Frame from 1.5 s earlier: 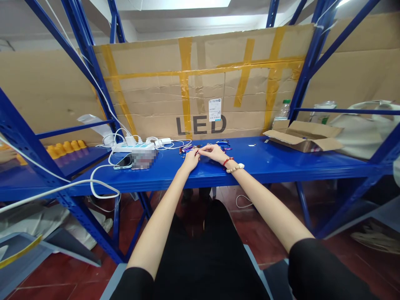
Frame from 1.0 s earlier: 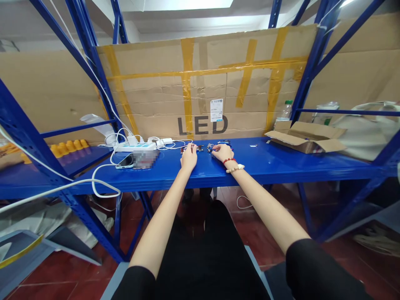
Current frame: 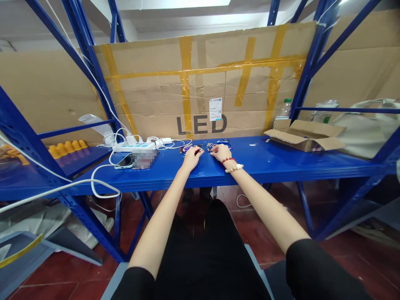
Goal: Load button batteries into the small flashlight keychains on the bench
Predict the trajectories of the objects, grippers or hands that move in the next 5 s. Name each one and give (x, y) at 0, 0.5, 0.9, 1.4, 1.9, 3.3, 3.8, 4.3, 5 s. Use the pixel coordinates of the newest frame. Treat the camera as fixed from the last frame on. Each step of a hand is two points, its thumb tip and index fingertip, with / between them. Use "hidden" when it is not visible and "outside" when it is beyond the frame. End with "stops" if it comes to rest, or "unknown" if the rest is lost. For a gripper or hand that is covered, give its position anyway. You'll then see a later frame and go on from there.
left hand: (202, 151)/(204, 152) (201, 153)/(203, 153) (202, 153)/(203, 154) (201, 151)/(202, 153) (201, 152)/(201, 154) (202, 157)/(202, 159) stops
right hand: (211, 154)/(211, 152) (203, 147)/(201, 146) (200, 151)/(200, 150) (200, 149)/(200, 151) (204, 149)/(203, 149) (190, 150)/(191, 145) (194, 148)/(197, 146) stops

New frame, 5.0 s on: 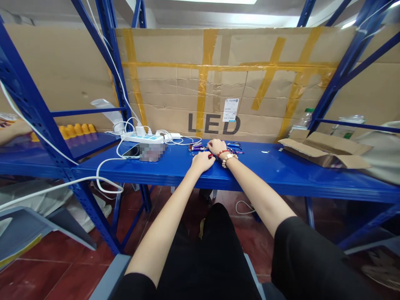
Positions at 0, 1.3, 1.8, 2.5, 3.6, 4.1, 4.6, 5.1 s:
left hand: (212, 158)/(212, 161) (212, 157)/(212, 161) (212, 157)/(212, 161) (214, 159)/(212, 163) (214, 153)/(211, 157) (209, 152)/(208, 153) (214, 150)/(211, 151) (209, 147)/(210, 148)
right hand: (206, 145)/(209, 146) (208, 146)/(209, 146) (205, 146)/(205, 145) (230, 147)/(228, 146) (223, 151)/(223, 148) (210, 146)/(207, 139) (212, 146)/(210, 140) (212, 147)/(211, 144)

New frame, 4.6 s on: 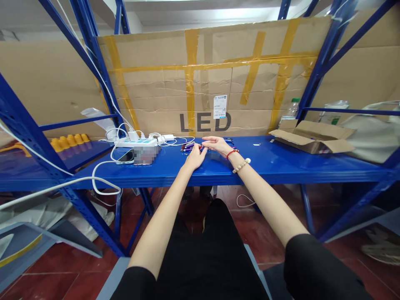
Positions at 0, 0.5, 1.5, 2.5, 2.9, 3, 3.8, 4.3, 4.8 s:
right hand: (203, 144)/(201, 139) (203, 145)/(202, 143) (206, 150)/(205, 149) (204, 147)/(203, 145) (204, 150)/(205, 149) (204, 151)/(205, 150) (204, 149)/(204, 149) (204, 147)/(203, 146) (221, 135)/(221, 133)

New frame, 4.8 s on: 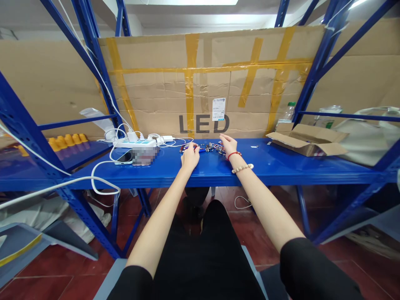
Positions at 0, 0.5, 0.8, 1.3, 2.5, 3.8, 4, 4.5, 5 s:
right hand: (219, 137)/(219, 135) (211, 149)/(211, 145) (202, 149)/(201, 145) (201, 150)/(202, 150) (204, 147)/(205, 145) (196, 150)/(195, 149) (195, 152)/(193, 147) (195, 151)/(193, 150) (196, 150)/(192, 146)

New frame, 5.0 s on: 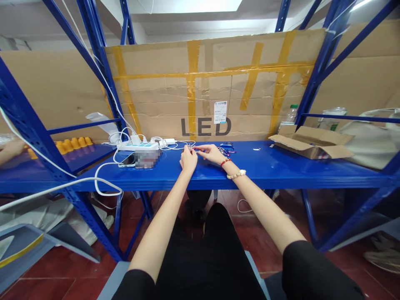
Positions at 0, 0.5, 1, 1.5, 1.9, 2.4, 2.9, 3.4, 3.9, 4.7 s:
red flashlight tube: (196, 149) (197, 151) (198, 154) (198, 149) (201, 143) (200, 145) (198, 149) (203, 148) (225, 141) (220, 143)
left hand: (192, 150)/(193, 149) (192, 148)/(192, 149) (194, 150)/(194, 150) (196, 148)/(195, 150) (199, 148)/(201, 150) (199, 148)/(202, 151) (199, 150)/(199, 150) (199, 152)/(198, 150) (203, 160)/(205, 158) (214, 161)/(216, 161)
right hand: (198, 152)/(194, 149) (197, 155)/(194, 151) (198, 158)/(196, 159) (199, 150)/(196, 151) (202, 144)/(199, 143) (201, 146)/(198, 145) (199, 147)/(197, 146) (207, 142)/(204, 143) (228, 136)/(227, 138) (222, 142)/(221, 142)

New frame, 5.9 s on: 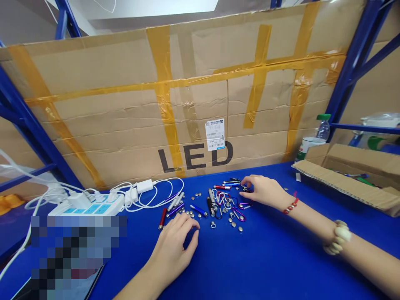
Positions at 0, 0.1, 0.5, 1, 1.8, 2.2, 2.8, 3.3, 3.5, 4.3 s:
red carabiner keychain with end cap: (245, 188) (245, 189) (239, 191) (213, 236) (211, 234) (209, 232) (210, 233) (209, 233) (209, 230) (213, 219)
left hand: (196, 230)/(199, 231) (196, 230)/(200, 232) (208, 233)/(210, 226) (215, 236)/(221, 236) (208, 230)/(215, 244) (210, 231)/(212, 242) (203, 232)/(203, 243) (207, 235)/(208, 251) (211, 236)/(215, 236) (223, 256)/(225, 253)
right hand: (242, 192)/(243, 186) (245, 193)/(244, 189) (241, 192)/(237, 192) (219, 247)/(213, 247) (219, 231)/(212, 227) (216, 231)/(207, 226) (215, 239)/(208, 229) (216, 238)/(210, 234) (218, 234)/(209, 227) (221, 223)/(210, 212)

